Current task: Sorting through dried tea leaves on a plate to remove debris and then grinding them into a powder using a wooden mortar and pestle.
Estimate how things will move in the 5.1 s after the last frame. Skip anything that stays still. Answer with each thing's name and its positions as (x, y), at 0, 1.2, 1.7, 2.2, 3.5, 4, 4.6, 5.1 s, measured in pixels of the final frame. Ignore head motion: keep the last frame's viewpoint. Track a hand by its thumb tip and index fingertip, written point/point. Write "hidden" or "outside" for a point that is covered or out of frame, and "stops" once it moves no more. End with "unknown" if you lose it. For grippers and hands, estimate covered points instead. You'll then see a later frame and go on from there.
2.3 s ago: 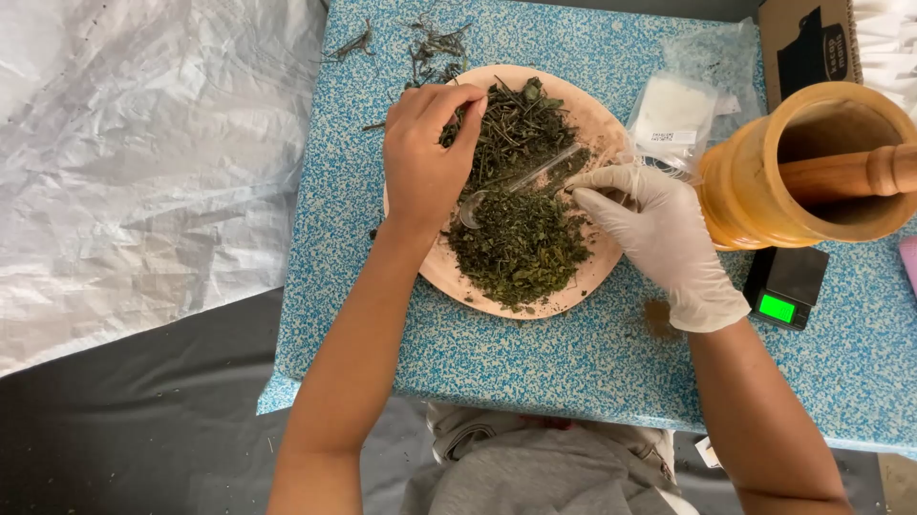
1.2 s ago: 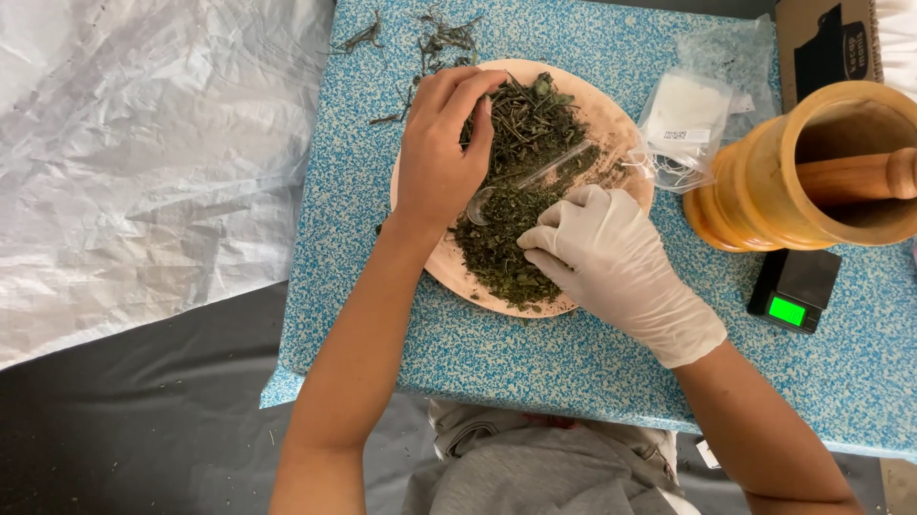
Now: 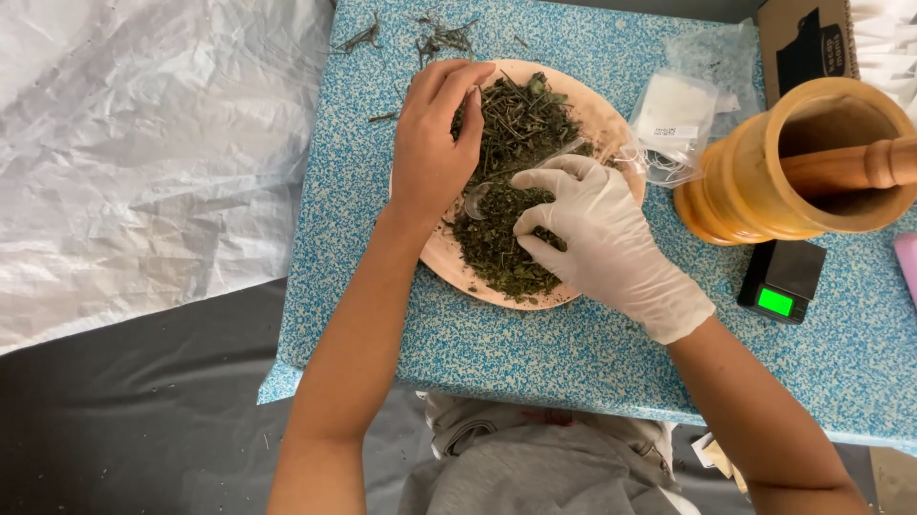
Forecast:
pile of crushed green tea leaves: (504, 243) (510, 246) (514, 242) stops
left hand: (479, 94)/(492, 69) (467, 87)/(478, 61) (456, 84)/(469, 55) stops
right hand: (522, 236)/(528, 243) (515, 208)/(522, 213) (530, 246)/(534, 191) (565, 203)/(565, 191) (560, 227)/(563, 228) (553, 231)/(563, 239) (567, 198)/(570, 206) (558, 191)/(560, 191)

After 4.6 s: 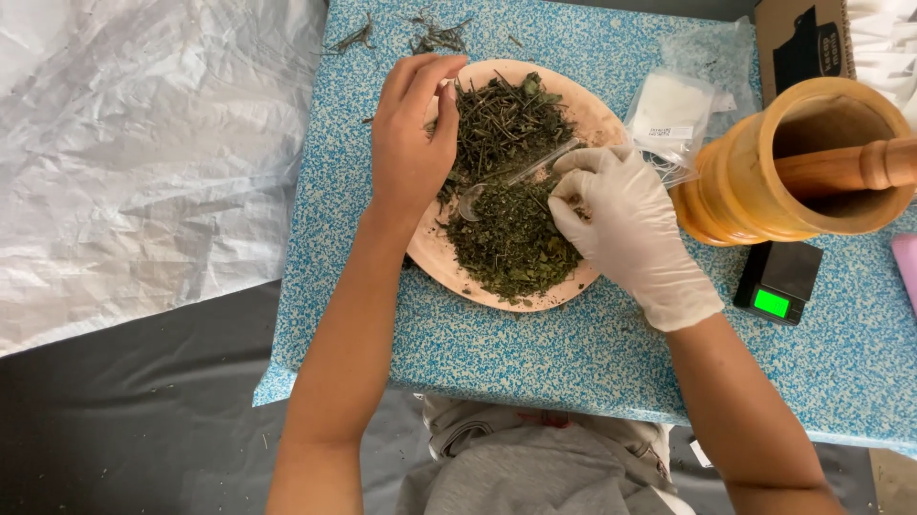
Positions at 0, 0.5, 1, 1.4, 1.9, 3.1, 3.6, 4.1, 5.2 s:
right hand: (561, 199)/(565, 207) (553, 192)/(554, 192) (541, 184)/(540, 187) (512, 159)/(514, 135) (506, 236)/(492, 209) (526, 218)/(540, 233) (525, 203)/(537, 203) (553, 200)/(559, 203) (525, 226)/(523, 224)

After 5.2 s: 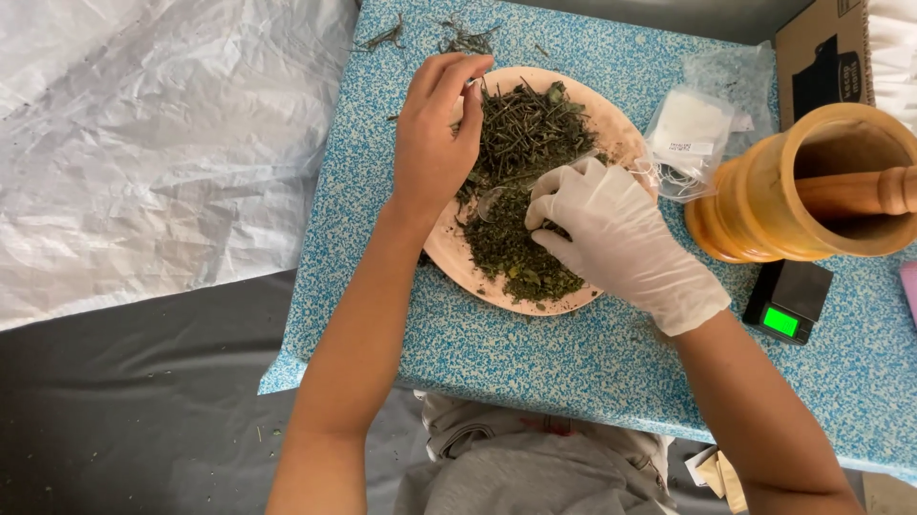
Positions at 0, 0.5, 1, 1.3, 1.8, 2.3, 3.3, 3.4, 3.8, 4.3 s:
right hand: (542, 231)/(540, 228) (542, 162)/(544, 135) (496, 271)/(527, 214) (530, 224)/(527, 207) (594, 209)/(582, 185) (582, 246)/(588, 248) (545, 293)/(562, 225) (535, 307)/(549, 237) (591, 222)/(580, 196) (519, 205)/(501, 200)

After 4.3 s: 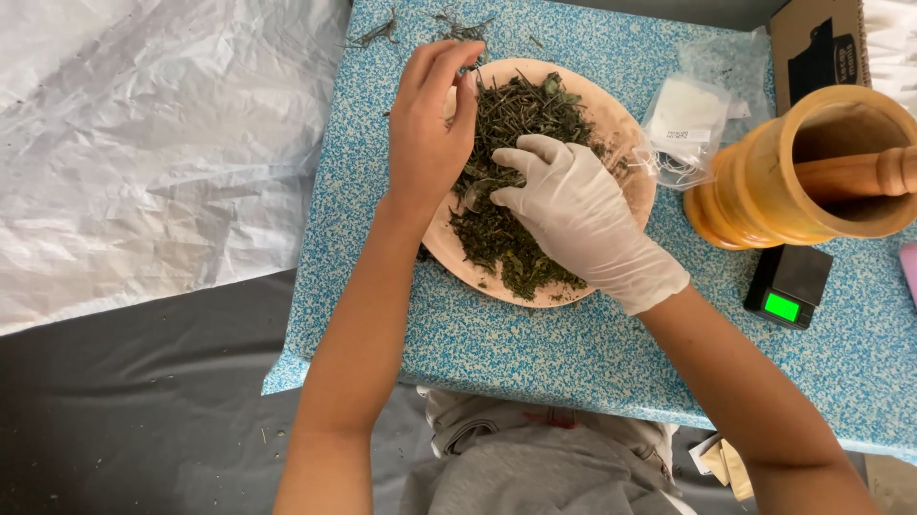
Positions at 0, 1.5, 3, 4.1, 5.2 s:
pile of crushed green tea leaves: (510, 243) (532, 231) stops
right hand: (518, 198)/(500, 193) (572, 241)/(601, 239) (555, 213)/(534, 189) (563, 234)/(556, 187) (567, 200)/(566, 166)

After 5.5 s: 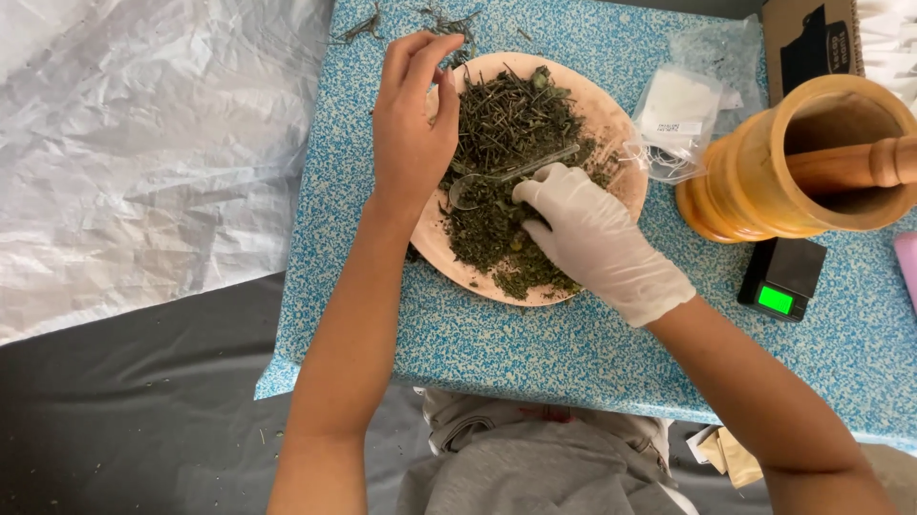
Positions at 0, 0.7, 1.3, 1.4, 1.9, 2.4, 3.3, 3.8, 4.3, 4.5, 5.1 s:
pile of crushed green tea leaves: (504, 236) (511, 233) (524, 228) stops
right hand: (524, 221)/(521, 199) (545, 263)/(530, 204) (595, 201)/(564, 170) (602, 203)/(575, 178) (557, 242)/(575, 229) (587, 242)/(581, 228) (592, 220)/(582, 209) (560, 155)/(551, 132) (584, 229)/(595, 226) (600, 232)/(601, 229) (612, 204)/(619, 217)

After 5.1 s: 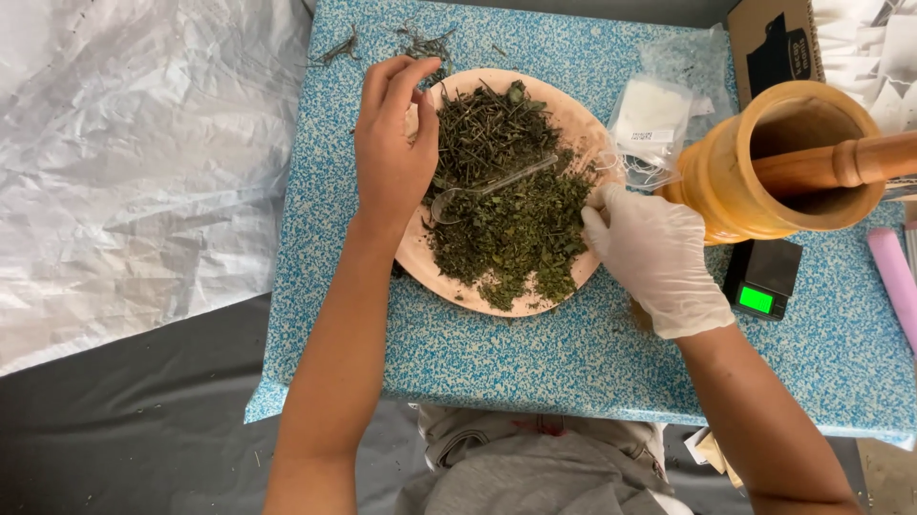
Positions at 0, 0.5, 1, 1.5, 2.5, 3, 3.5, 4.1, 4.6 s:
pile of crushed green tea leaves: (510, 235) (510, 235) (510, 235) (510, 235) (508, 236) (511, 237) (511, 237) (488, 241) (503, 243)
right hand: (594, 211)/(601, 225) (581, 200)/(585, 216) (610, 200)/(604, 203) (600, 194)/(608, 208) (559, 202)/(570, 206) (588, 196)/(591, 209) (525, 145)/(530, 152) (486, 279)/(502, 198) (544, 222)/(527, 195)

